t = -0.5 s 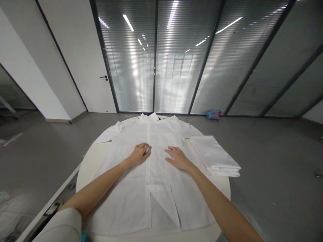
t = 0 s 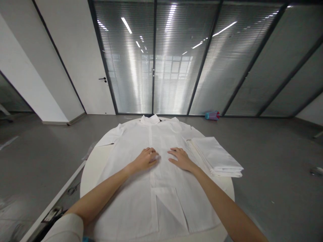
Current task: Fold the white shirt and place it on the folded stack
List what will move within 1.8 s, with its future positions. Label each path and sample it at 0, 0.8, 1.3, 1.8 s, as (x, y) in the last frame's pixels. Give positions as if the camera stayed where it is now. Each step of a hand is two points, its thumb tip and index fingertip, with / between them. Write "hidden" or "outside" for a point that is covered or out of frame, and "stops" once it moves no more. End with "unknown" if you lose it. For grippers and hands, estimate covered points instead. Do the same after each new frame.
left hand: (158, 161)/(160, 157) (157, 241)/(159, 234) (159, 186)/(165, 169) (158, 182)/(163, 168)

